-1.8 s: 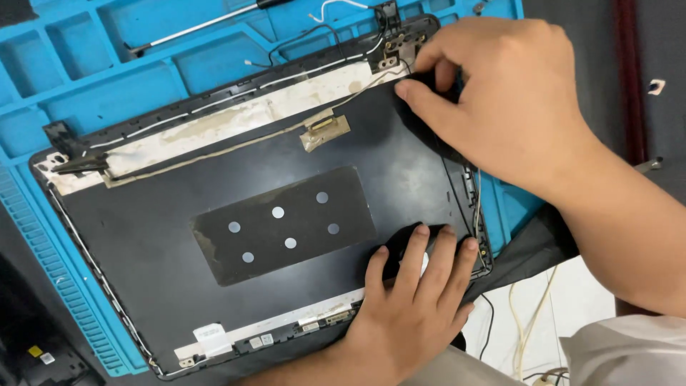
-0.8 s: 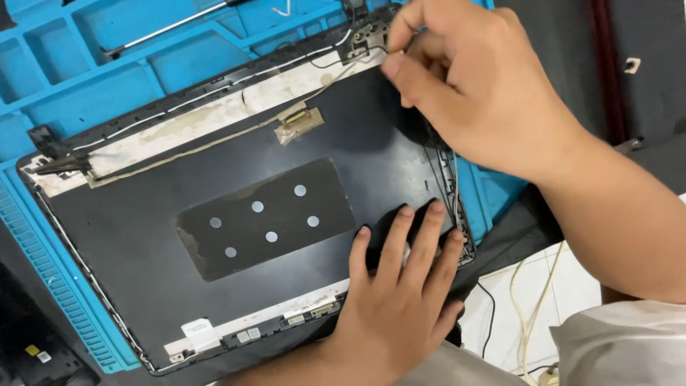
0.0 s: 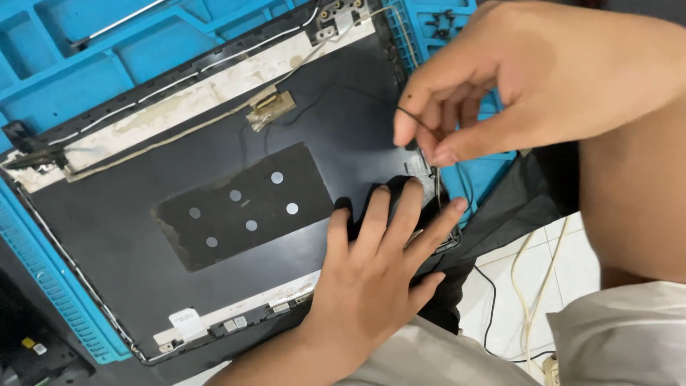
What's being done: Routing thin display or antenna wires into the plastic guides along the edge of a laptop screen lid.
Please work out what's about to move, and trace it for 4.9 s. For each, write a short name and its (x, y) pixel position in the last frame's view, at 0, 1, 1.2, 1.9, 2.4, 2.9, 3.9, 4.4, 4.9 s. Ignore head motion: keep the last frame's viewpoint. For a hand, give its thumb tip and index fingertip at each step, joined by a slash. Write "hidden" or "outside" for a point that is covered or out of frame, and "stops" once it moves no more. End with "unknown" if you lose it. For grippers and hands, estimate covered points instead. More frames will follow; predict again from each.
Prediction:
thin black antenna wire: (370, 96) (427, 80) (390, 134) (337, 90) (346, 93) (349, 86) (343, 85) (339, 87) (353, 68)
left hand: (441, 278)/(456, 200) (440, 263)/(446, 203) (440, 263)/(446, 199) (438, 258)/(434, 199) (438, 259)/(432, 194) (438, 260)/(435, 194) (438, 255)/(437, 193) (438, 255)/(439, 193) (441, 257)/(436, 186)
right hand: (447, 159)/(416, 137) (440, 191)/(448, 172) (458, 196)/(466, 160) (469, 201)/(481, 182) (472, 200)/(475, 184) (468, 200)/(474, 188) (467, 200)/(472, 189) (466, 199)/(472, 187) (466, 192)/(468, 178)

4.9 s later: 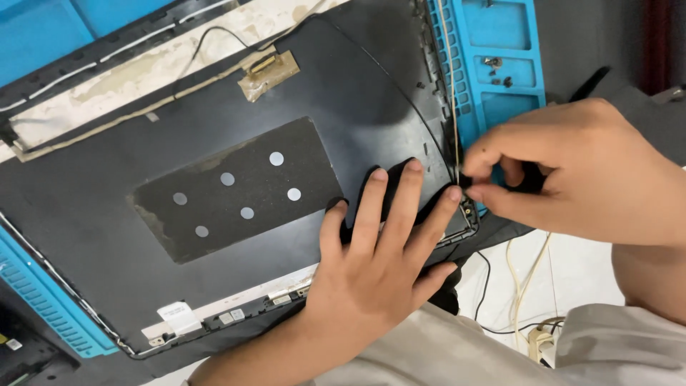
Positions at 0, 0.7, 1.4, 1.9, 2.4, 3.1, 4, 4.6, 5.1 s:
thin black antenna wire: (354, 41) (366, 29) (368, 23) (378, 28) (398, 12) (396, 18) (373, 34) stops
right hand: (480, 191)/(483, 177) (483, 190)/(481, 188) (482, 187)/(477, 183) (437, 128)/(420, 53) (450, 120)/(438, 74) (463, 156)/(428, 93) (461, 145)/(431, 113) (471, 178)/(507, 145) (463, 191)/(473, 154)

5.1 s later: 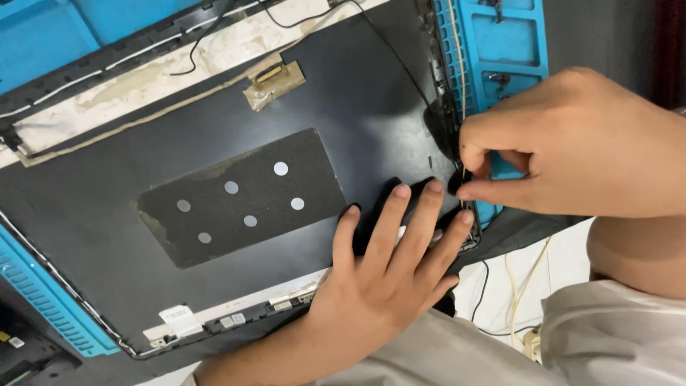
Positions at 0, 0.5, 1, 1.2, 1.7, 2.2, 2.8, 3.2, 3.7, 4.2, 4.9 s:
thin black antenna wire: (384, 39) (386, 47) (410, 41) (411, 42) (405, 42) (394, 51) (392, 58) (393, 75) (406, 55) (365, 55) (365, 55)
beige display cable: (461, 64) (461, 64) (461, 64) (461, 64) (461, 64) (461, 64) (432, 87) (433, 86) (433, 80) (436, 81) (423, 73)
left hand: (451, 273)/(458, 212) (459, 282)/(449, 209) (455, 280)/(453, 214) (451, 280)/(451, 214) (459, 277)/(457, 203) (461, 273)/(453, 206) (455, 276)/(441, 208) (456, 277)/(440, 210) (457, 276)/(446, 205) (455, 269)/(449, 200) (454, 277)/(450, 201)
right hand: (470, 202)/(481, 165) (454, 169)/(473, 144) (451, 140)/(465, 112) (447, 139)/(457, 97) (432, 136)/(445, 96) (456, 169)/(464, 141) (447, 151)/(453, 155) (446, 146)/(458, 158) (444, 119)/(454, 125) (434, 134)/(442, 132) (442, 94)/(439, 81)

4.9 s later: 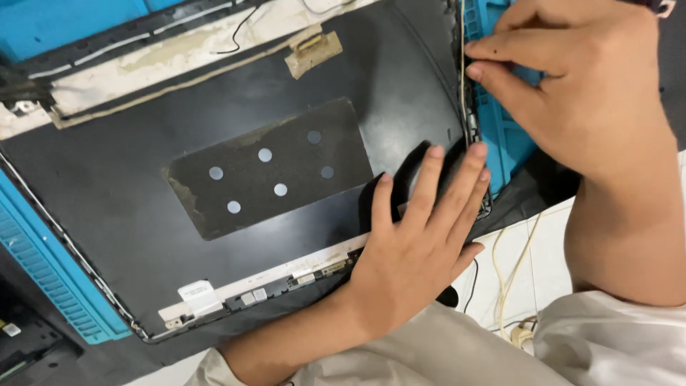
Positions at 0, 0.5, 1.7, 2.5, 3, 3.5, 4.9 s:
thin black antenna wire: (416, 38) (416, 38) (416, 38) (416, 38) (416, 16) (424, 21) (478, 42)
beige display cable: (463, 48) (461, 48) (473, 32) (473, 32) (473, 32) (473, 32) (479, 57)
left hand: (478, 244)/(480, 169) (477, 243)/(480, 172) (486, 250)/(491, 180) (492, 256)/(474, 192) (493, 249)/(473, 184) (485, 248)/(479, 182) (486, 246)/(480, 179)
right hand: (482, 66)/(484, 51) (477, 62)/(484, 54) (546, 32)/(556, 23) (468, 119)/(509, 97) (464, 115)/(493, 112) (477, 123)/(492, 114) (482, 86)/(492, 89)

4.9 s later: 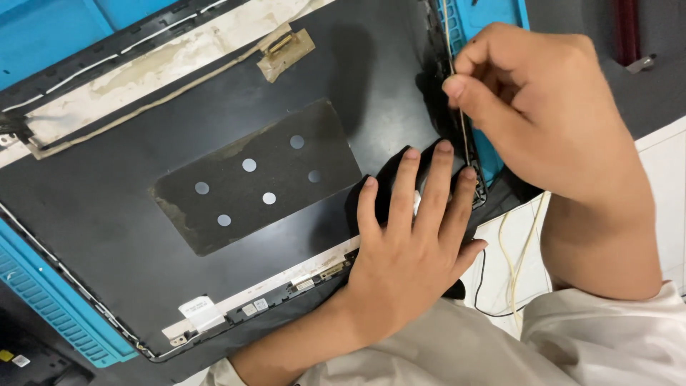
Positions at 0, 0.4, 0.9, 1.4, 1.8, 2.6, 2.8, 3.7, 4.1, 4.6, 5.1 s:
thin black antenna wire: (446, 38) (450, 34) (471, 23) (457, 30) (434, 36) (434, 34) (454, 24) (453, 21) (467, 33) (466, 30) (473, 23)
beige display cable: (449, 51) (449, 51) (468, 47) (454, 50) (436, 53) (433, 49) (453, 40) (455, 45) (465, 52) (466, 50) (467, 44)
left hand: (477, 239)/(463, 173) (478, 234)/(469, 173) (479, 234)/(461, 175) (476, 224)/(465, 166) (473, 223)/(468, 166) (469, 234)/(461, 162) (469, 233)/(465, 162) (474, 233)/(466, 161) (475, 231)/(465, 161) (474, 229)/(465, 162) (472, 226)/(464, 157)
right hand: (454, 81)/(464, 83) (449, 80)/(461, 70) (464, 67)/(477, 55) (462, 72)/(474, 65) (451, 68)/(464, 64) (442, 70)/(456, 52) (457, 60)/(478, 47) (462, 78)/(470, 31) (458, 91)/(471, 71) (453, 81)/(464, 49) (449, 80)/(460, 52)

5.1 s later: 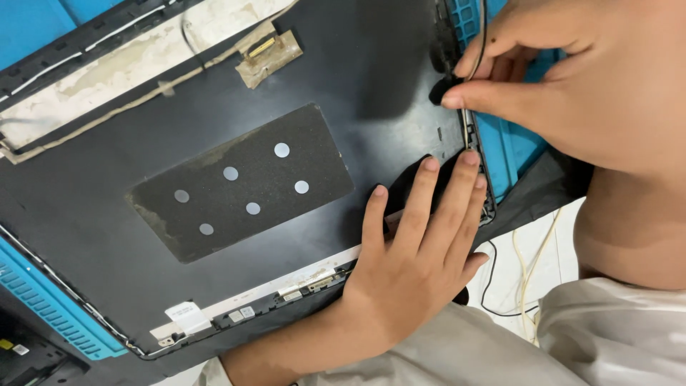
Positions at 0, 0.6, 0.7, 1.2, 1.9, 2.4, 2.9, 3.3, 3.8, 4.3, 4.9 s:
thin black antenna wire: (483, 32) (454, 39) (458, 39) (385, 20) (422, 9) (414, 10) (412, 15) (406, 15) (457, 29) stops
beige display cable: (478, 51) (454, 47) (457, 47) (434, 39) (448, 24) (445, 36) (436, 38) (431, 36) (466, 98) stops
left hand: (477, 249)/(470, 178) (480, 255)/(468, 178) (483, 256)/(471, 171) (486, 254)/(466, 175) (493, 253)/(464, 169) (487, 256)/(466, 183) (487, 253)/(461, 176) (487, 252)/(459, 173) (486, 254)/(466, 170) (480, 270)/(473, 193) (477, 277)/(476, 191)
right hand: (455, 95)/(469, 63) (440, 86)/(465, 58) (444, 87)/(470, 59) (437, 107)/(459, 72) (438, 68)/(475, 51) (441, 78)/(472, 51) (435, 75)/(465, 58) (432, 69)/(462, 65) (448, 58)/(481, 58) (448, 60)/(481, 51) (447, 56)/(477, 50)

